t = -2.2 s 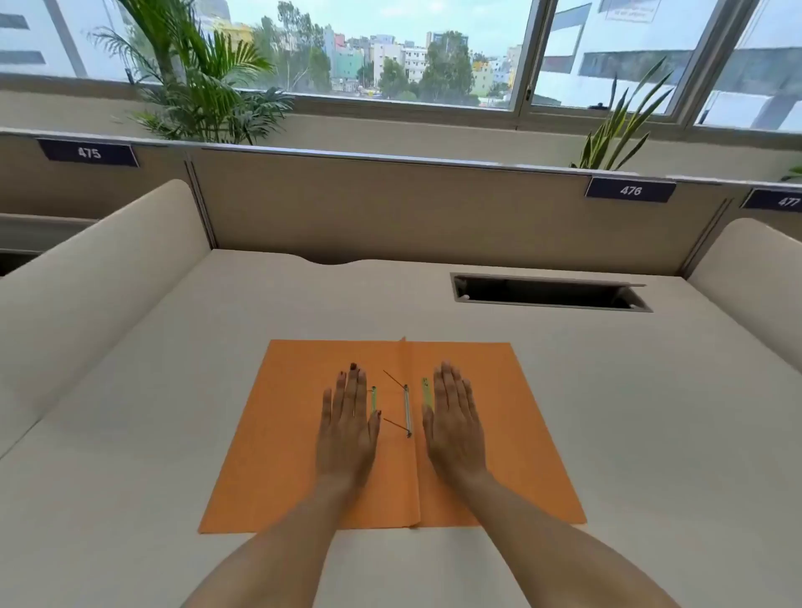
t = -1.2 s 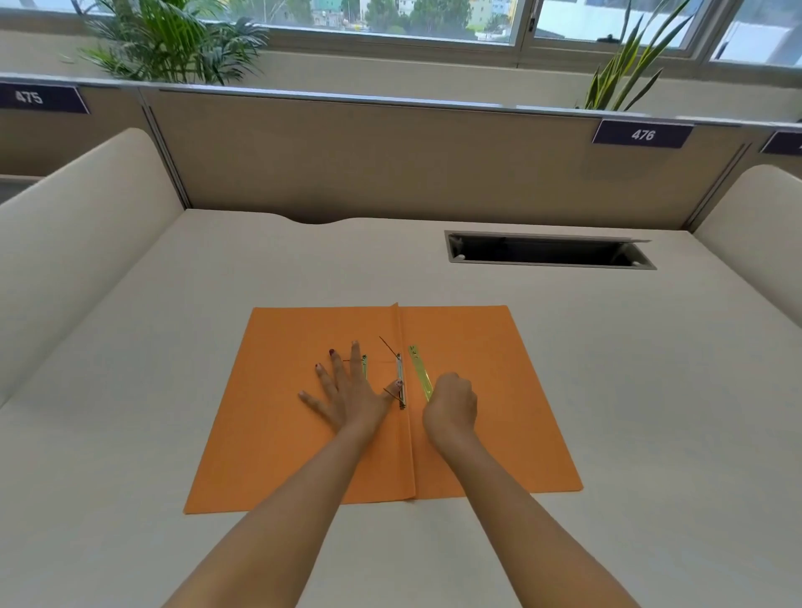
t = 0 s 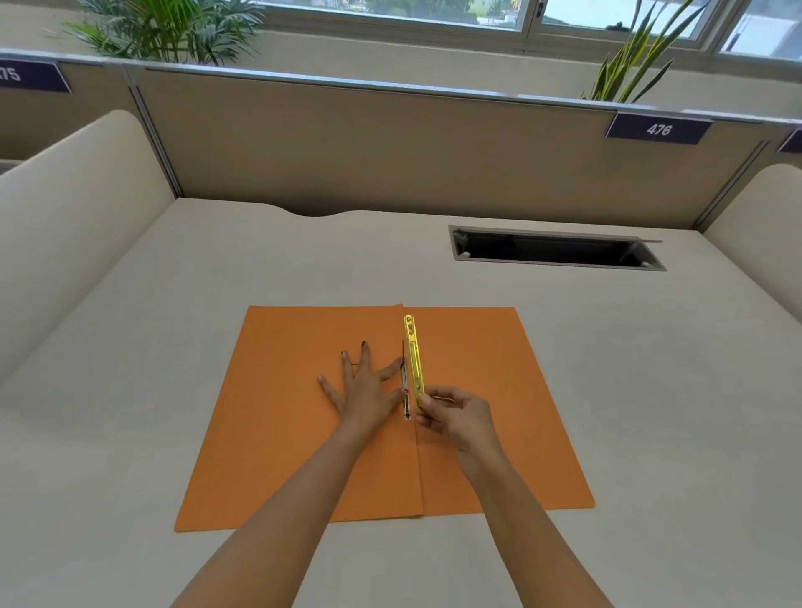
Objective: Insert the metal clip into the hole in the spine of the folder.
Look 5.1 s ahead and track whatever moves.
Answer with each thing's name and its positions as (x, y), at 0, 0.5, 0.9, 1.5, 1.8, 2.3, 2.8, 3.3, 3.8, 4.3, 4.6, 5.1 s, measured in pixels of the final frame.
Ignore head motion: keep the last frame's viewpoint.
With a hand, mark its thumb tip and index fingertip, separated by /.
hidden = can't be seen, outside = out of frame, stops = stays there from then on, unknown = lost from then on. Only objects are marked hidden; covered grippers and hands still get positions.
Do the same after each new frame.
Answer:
gold metal clip strip: (415, 360) (408, 364) (405, 364) (402, 365) (407, 367) (408, 372) (409, 380) (408, 384) (408, 380) stops
left hand: (406, 386)/(401, 357) (405, 386)/(399, 358) (408, 386)/(399, 360) (409, 385)/(399, 364) (407, 386)/(400, 360) (406, 385)/(400, 360) (407, 387)/(400, 360) (388, 398)/(392, 378) (399, 395)/(407, 400) (401, 394)/(407, 403) stops

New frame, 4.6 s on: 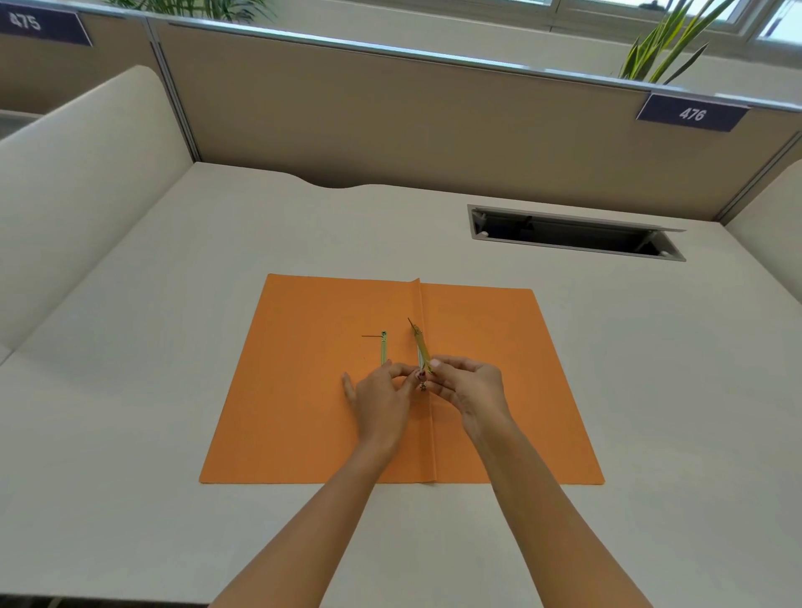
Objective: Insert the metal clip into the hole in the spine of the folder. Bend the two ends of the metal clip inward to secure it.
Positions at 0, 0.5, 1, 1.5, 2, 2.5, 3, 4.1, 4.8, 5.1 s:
left hand: (417, 361)/(421, 371) (417, 359)/(422, 368) (405, 366)/(416, 366) (409, 357)/(413, 345) (428, 368)/(422, 338) stops
right hand: (432, 367)/(432, 367) (429, 365)/(429, 365) (424, 375)/(427, 371) (422, 385)/(426, 380) (441, 356)/(441, 358) (430, 342)/(429, 335) (429, 335)/(428, 334) (423, 322)/(423, 323) (418, 313)/(419, 312) (418, 314)/(419, 313)

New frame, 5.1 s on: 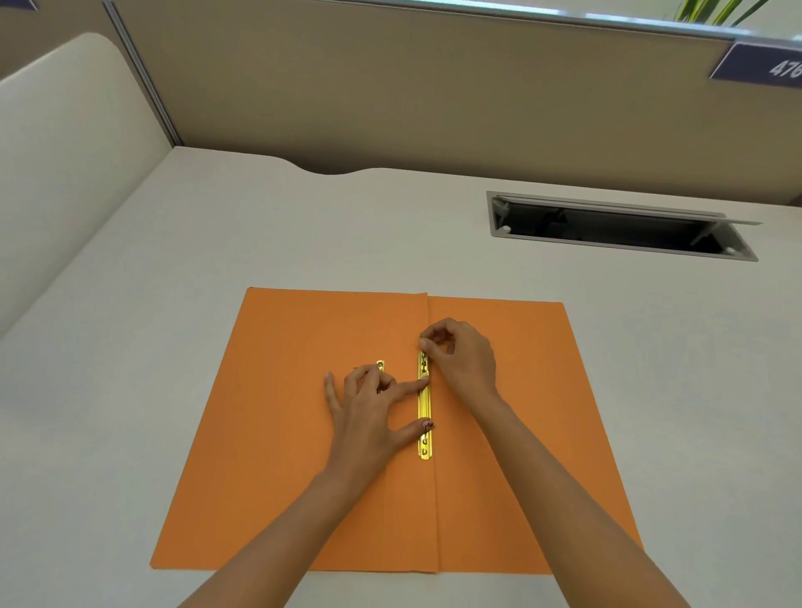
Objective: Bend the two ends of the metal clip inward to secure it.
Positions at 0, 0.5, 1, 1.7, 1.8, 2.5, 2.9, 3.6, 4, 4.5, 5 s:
right hand: (422, 339)/(423, 337) (434, 367)/(432, 391) (422, 441)/(426, 438) (432, 431)/(425, 427) (431, 439)/(421, 436) (430, 478)/(418, 461) (432, 471)/(428, 454) (433, 486)/(432, 475) (426, 470)/(428, 476) (432, 397)/(425, 367) (420, 403)/(424, 350)

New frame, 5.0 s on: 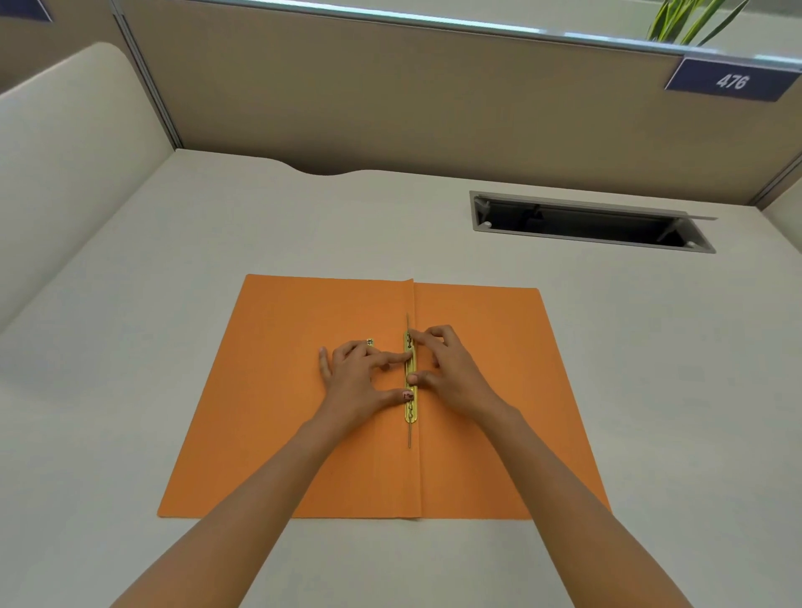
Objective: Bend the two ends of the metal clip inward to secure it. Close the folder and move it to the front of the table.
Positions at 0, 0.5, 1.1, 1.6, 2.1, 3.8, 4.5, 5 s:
orange paper folder: (391, 389) (391, 389) (391, 389) (391, 389) (391, 390) (422, 396) (510, 376) (491, 392)
left hand: (416, 387)/(409, 348) (416, 387)/(409, 346) (415, 387)/(411, 345) (331, 411)/(333, 383) (272, 440)/(200, 427) (385, 369)/(388, 348) (429, 401)/(422, 369) (396, 409)/(381, 385)
right hand: (407, 375)/(411, 328) (405, 373)/(410, 322) (406, 369)/(415, 328) (417, 414)/(427, 372) (413, 436)/(418, 398) (487, 384)/(467, 377) (618, 345)/(602, 339) (544, 417)/(591, 400)

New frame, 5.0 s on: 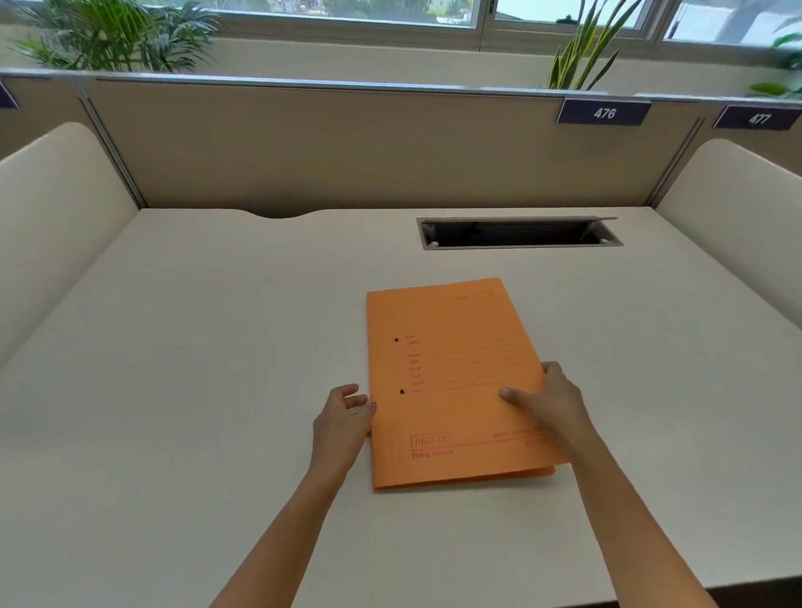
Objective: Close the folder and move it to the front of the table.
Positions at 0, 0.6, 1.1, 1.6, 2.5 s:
orange paper folder: (454, 380) (441, 387) (415, 353) (374, 252) (369, 252)
left hand: (372, 402)/(357, 386) (374, 415)/(365, 397) (348, 378)/(338, 360) (309, 272)/(301, 259) (319, 258)/(307, 249)
right hand: (498, 390)/(536, 372) (486, 403)/(524, 395) (479, 359)/(490, 344) (434, 261)/(433, 253) (419, 253)/(421, 250)

